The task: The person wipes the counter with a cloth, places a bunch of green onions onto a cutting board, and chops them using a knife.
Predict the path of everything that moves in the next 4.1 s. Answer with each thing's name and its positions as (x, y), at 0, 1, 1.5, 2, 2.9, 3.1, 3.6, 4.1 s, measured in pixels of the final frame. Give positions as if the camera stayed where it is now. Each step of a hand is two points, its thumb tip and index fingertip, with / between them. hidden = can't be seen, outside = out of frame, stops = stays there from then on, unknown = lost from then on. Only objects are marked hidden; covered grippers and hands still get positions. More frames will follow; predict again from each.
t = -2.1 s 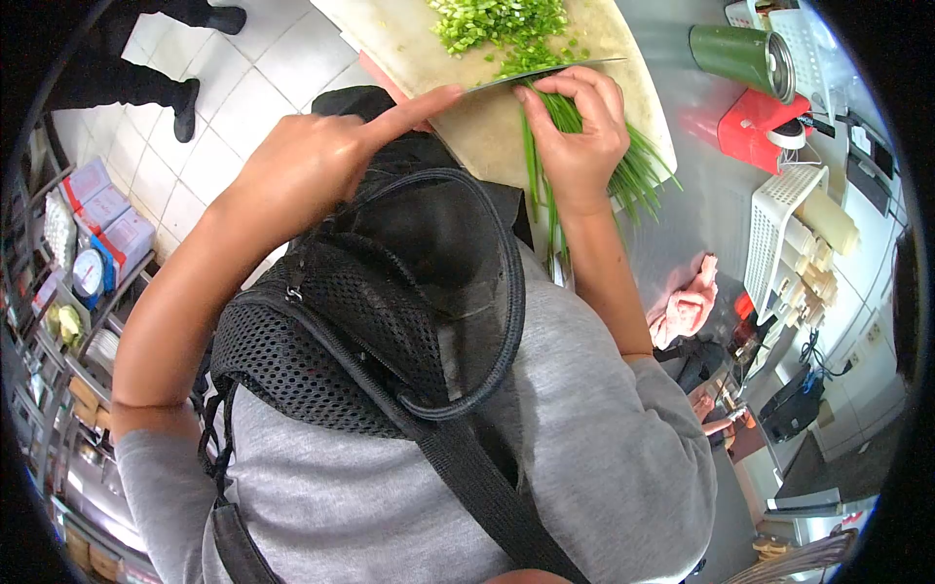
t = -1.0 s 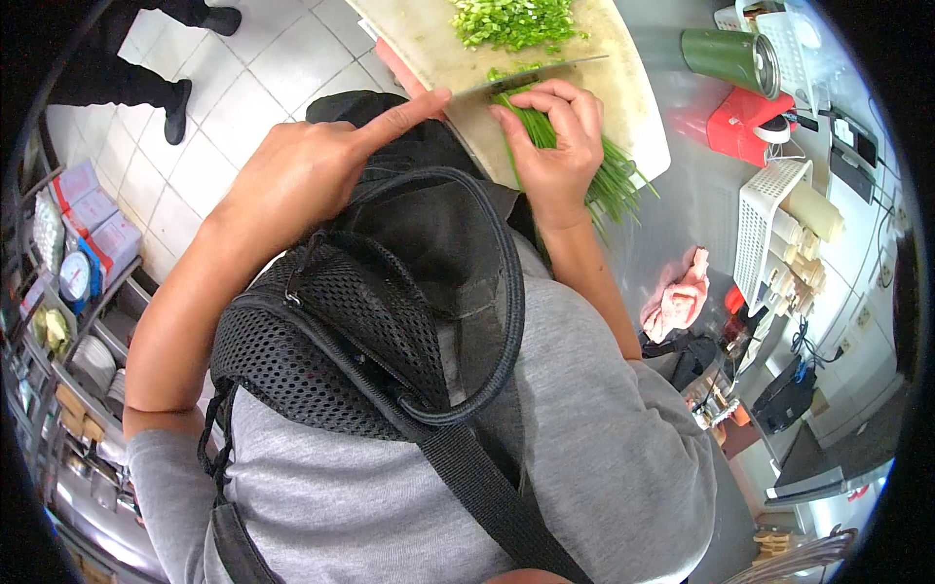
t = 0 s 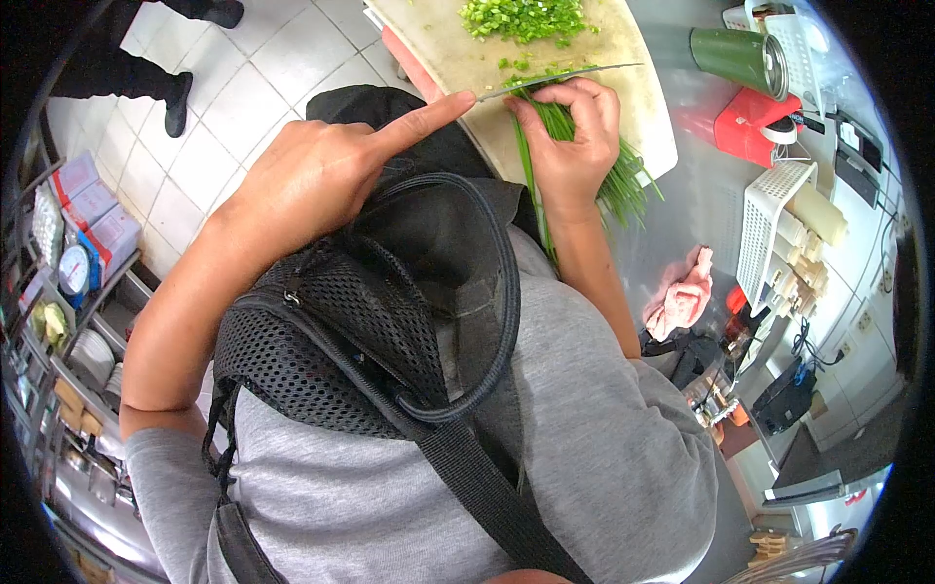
kitchen knife: (523, 85) (532, 78) (512, 73) (517, 73) (498, 95) (508, 91) (527, 86) (515, 32)
bunch of green onions: (596, 158) (598, 152) (597, 155) (601, 155) (607, 161) (609, 160) (618, 161) (630, 171)
left hand: (359, 161)/(461, 96) (373, 146)/(487, 87) (371, 122)/(462, 71) (367, 130)/(470, 79) (329, 166)/(434, 110) (351, 155)/(458, 99) (374, 144)/(481, 90) (370, 83)/(463, 30)

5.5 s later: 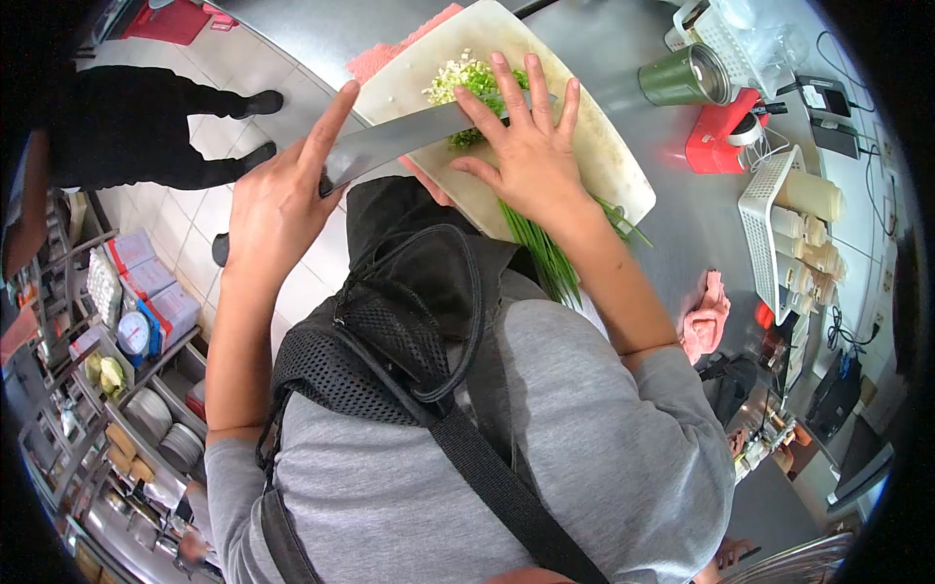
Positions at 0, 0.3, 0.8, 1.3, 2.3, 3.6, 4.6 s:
kitchen knife: (402, 134) (335, 158) (342, 126) (391, 131) (411, 125) (292, 114) (442, 185)
bunch of green onions: (546, 242) (546, 242) (546, 242) (546, 242) (546, 242) (546, 242) (558, 222)
left hand: (336, 185)/(354, 84) (243, 242)/(234, 145) (319, 204)/(309, 175) (352, 219)/(351, 188) (386, 188)/(399, 160) (246, 213)/(248, 180) (356, 259)/(377, 220)
right hand: (452, 165)/(455, 92) (473, 143)/(485, 80) (526, 103)/(529, 94) (505, 103)/(527, 53) (493, 107)/(489, 97) (499, 11)/(506, 4) (501, 224)/(574, 158)

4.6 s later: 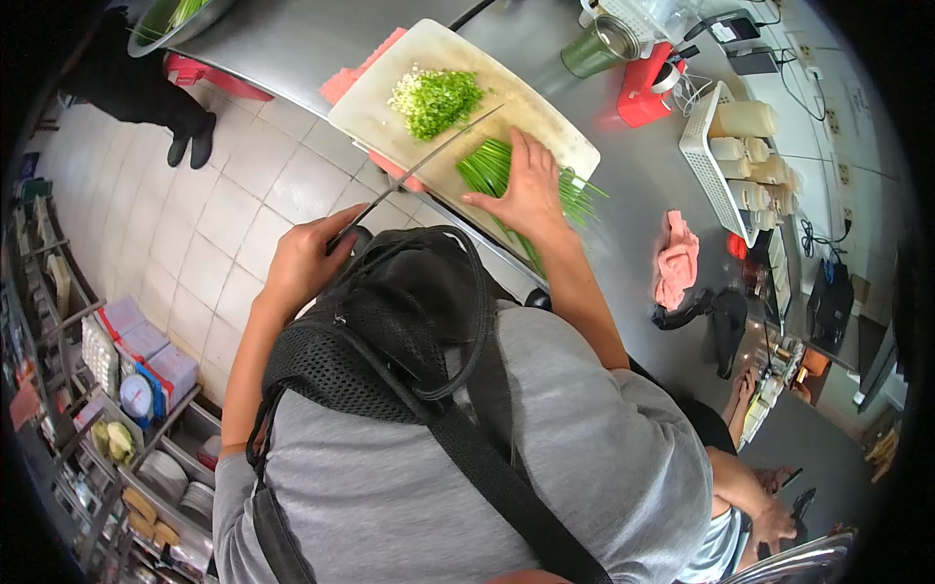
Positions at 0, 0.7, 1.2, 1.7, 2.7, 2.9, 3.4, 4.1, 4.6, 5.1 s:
kitchen knife: (413, 168) (426, 182) (431, 182) (439, 175) (454, 173) (470, 160) (474, 163) (462, 169) stops
bunch of green onions: (514, 181) (509, 185) (509, 182) (509, 185) (527, 195) stops
left hand: (351, 242)/(364, 206) (379, 236)/(389, 204) (383, 238)/(394, 204) (383, 235)/(404, 190) (397, 236)/(422, 187) (403, 231)/(438, 180) (403, 229)/(444, 183) (391, 242)/(435, 187) (394, 234)/(438, 182) (392, 231)/(435, 183)
right hand: (468, 197)/(517, 129) (471, 194)/(506, 138) (491, 180)/(517, 141) (488, 167)/(504, 151) (476, 177)/(486, 170) stops

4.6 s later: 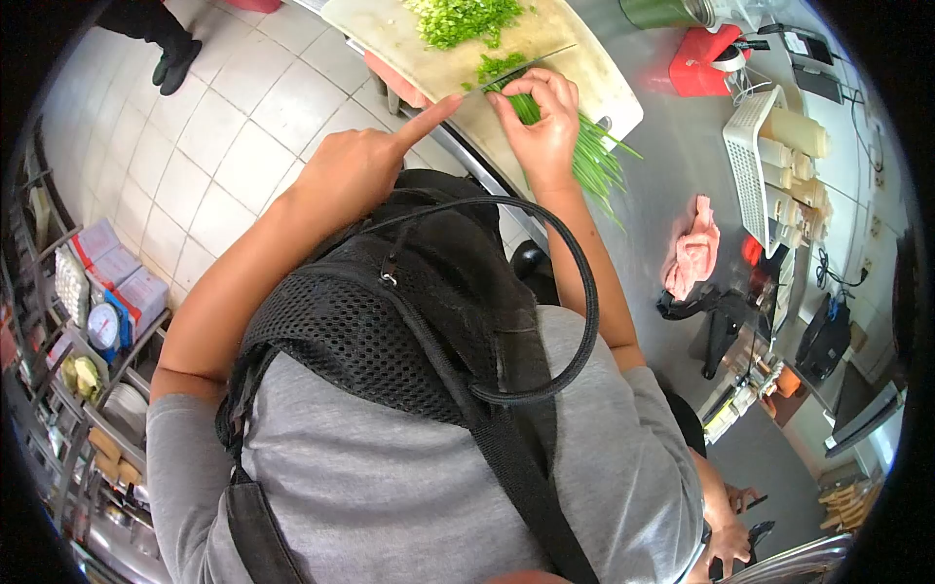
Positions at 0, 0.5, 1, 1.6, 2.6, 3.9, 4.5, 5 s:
kitchen knife: (489, 80) (483, 81) (497, 85) (494, 86) (460, 67) (492, 93) (500, 91) (478, 101)
left hand: (382, 155)/(451, 97) (380, 151)/(447, 97) (385, 159)/(457, 100) (389, 156)/(458, 98) (366, 141)/(428, 82) (402, 158)/(471, 102) (387, 157)/(459, 104) (365, 175)/(431, 116)
right hand: (492, 98)/(508, 93) (492, 99)/(507, 94) (494, 99)/(510, 93) (496, 97)/(510, 93) (489, 105)/(508, 93) (496, 117)/(518, 103) (497, 108)/(517, 99) (500, 106)/(514, 99)

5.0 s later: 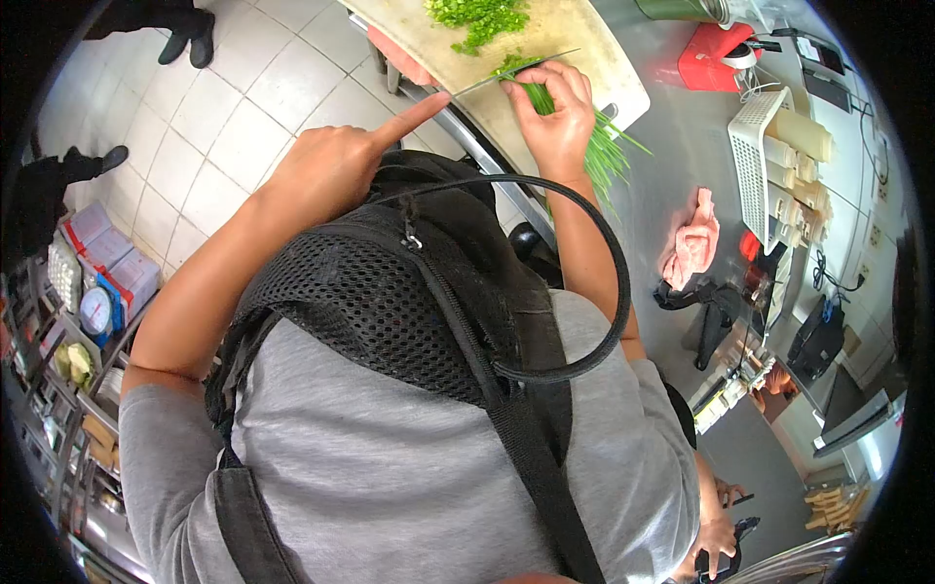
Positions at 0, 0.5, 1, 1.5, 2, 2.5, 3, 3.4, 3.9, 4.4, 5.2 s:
kitchen knife: (486, 80) (490, 77) (469, 46) (493, 63) (512, 62) (507, 58) (511, 66) (510, 69) (506, 66) (514, 62) (514, 69)
left hand: (366, 152)/(438, 93) (379, 142)/(452, 87) (370, 113)/(440, 61) (380, 128)/(458, 77) (404, 127)/(478, 74) (392, 123)/(468, 67) (393, 128)/(469, 81) (391, 132)/(471, 80) (389, 130)/(475, 78) (403, 116)/(482, 72) (393, 129)/(476, 81)

